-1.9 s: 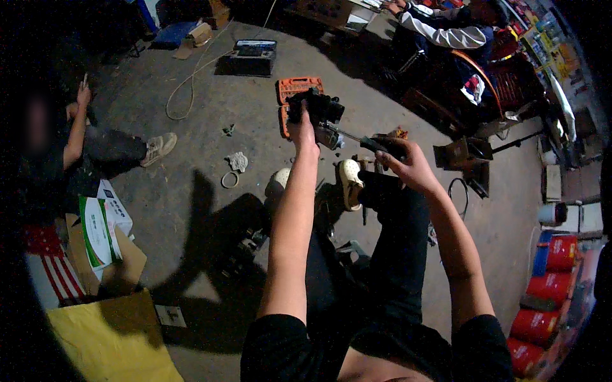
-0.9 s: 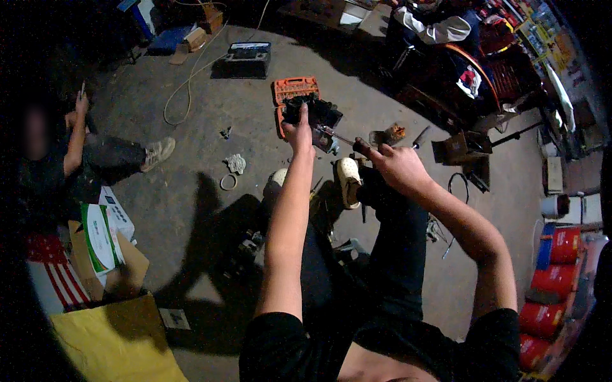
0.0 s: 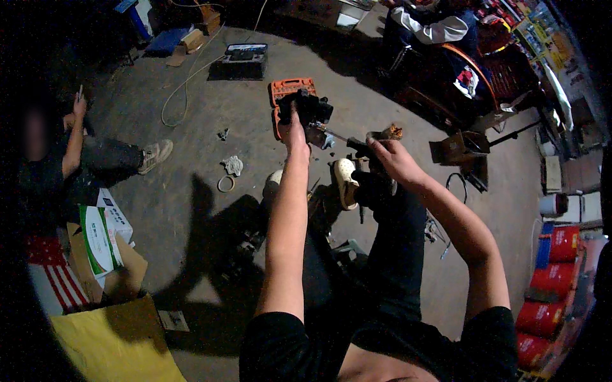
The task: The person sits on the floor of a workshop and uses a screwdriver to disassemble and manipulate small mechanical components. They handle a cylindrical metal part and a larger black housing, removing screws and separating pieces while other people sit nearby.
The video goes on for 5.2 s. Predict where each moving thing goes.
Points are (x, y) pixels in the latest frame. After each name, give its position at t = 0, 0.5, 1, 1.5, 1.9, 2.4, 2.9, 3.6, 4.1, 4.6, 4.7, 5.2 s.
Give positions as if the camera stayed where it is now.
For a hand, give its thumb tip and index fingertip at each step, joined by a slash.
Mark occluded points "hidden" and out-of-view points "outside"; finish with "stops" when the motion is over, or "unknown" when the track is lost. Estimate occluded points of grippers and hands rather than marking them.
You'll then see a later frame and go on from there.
black-handled screwdriver: (358, 145) (356, 141) (347, 135) (369, 151) (353, 143) (348, 138) (342, 149) (353, 149) (354, 149) (342, 146) (347, 143) (357, 146)
left hand: (292, 104)/(290, 110) (294, 106)/(294, 111) (284, 114)/(285, 120) (292, 107)/(299, 106) (290, 105)/(302, 102) (286, 120)/(291, 124) (287, 123)/(294, 122) (291, 119)/(294, 116) (288, 120)/(292, 120) (282, 120)/(286, 118) (286, 120)/(288, 121) (291, 121)/(294, 124)
right hand: (366, 145)/(368, 153) (366, 149)/(376, 144) (359, 145)/(368, 133) (380, 158)/(386, 149) (362, 150)/(368, 145) (354, 135)/(354, 137) (359, 158)/(347, 147) (362, 163)/(356, 149) (355, 162)/(350, 145) (343, 151)/(346, 149) (344, 148)/(347, 151) (353, 146)/(354, 154)

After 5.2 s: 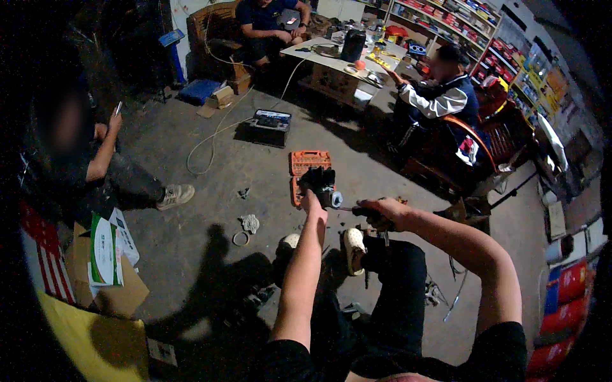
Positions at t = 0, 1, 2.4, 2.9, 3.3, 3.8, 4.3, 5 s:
black housing with cylindrical metal part: (319, 185) (313, 185) (316, 184) (304, 184) (283, 185) (251, 187) (253, 183) (260, 177)
black-handled screwdriver: (360, 211) (353, 206) (344, 185) (339, 184) (325, 173) (311, 185) stops
left hand: (301, 188)/(302, 190) (297, 181)/(302, 175) (305, 176)/(308, 169) (292, 177)/(296, 170) (269, 180)/(275, 174) (239, 194)/(244, 189) (241, 189)/(245, 184) (247, 178)/(247, 183)
right hand: (356, 211)/(356, 218) (351, 191)/(350, 203) (346, 185)/(352, 171) (343, 179)/(351, 173) (331, 166)/(335, 149) (321, 181)/(324, 176) (330, 181)/(333, 177) (328, 181)/(330, 181)

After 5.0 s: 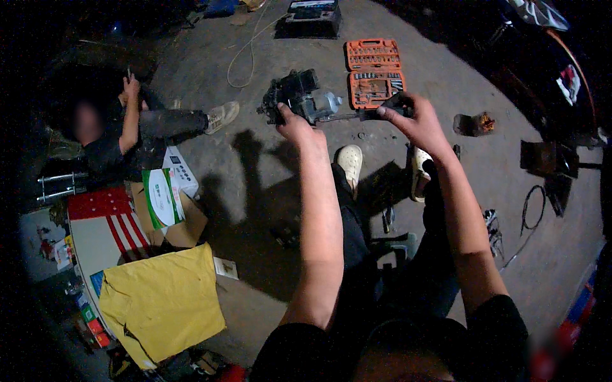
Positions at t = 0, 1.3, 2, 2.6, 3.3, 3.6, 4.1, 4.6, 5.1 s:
black housing with cylindrical metal part: (296, 96) (303, 89) (299, 93) (312, 83) (310, 79) (316, 76) (321, 69) (322, 77) (316, 83)
black-handled screwdriver: (367, 114) (364, 144) (362, 142) (371, 130) (359, 129) (362, 129) (367, 128) (369, 128) (361, 135)
left hand: (276, 103)/(283, 105) (282, 91)/(289, 90) (280, 97)/(286, 94) (295, 75)/(300, 82) (292, 75)/(291, 84) (298, 69)/(298, 78) (303, 64)/(306, 68) (305, 71)/(306, 74) (297, 75)/(302, 80)
right hand: (384, 110)/(392, 105) (378, 149)/(372, 152) (377, 141)/(375, 150) (373, 144)/(368, 126) (365, 151)/(366, 127) (371, 138)/(365, 139) (368, 138)/(371, 136) (382, 122)/(373, 136) (366, 132)/(354, 142)

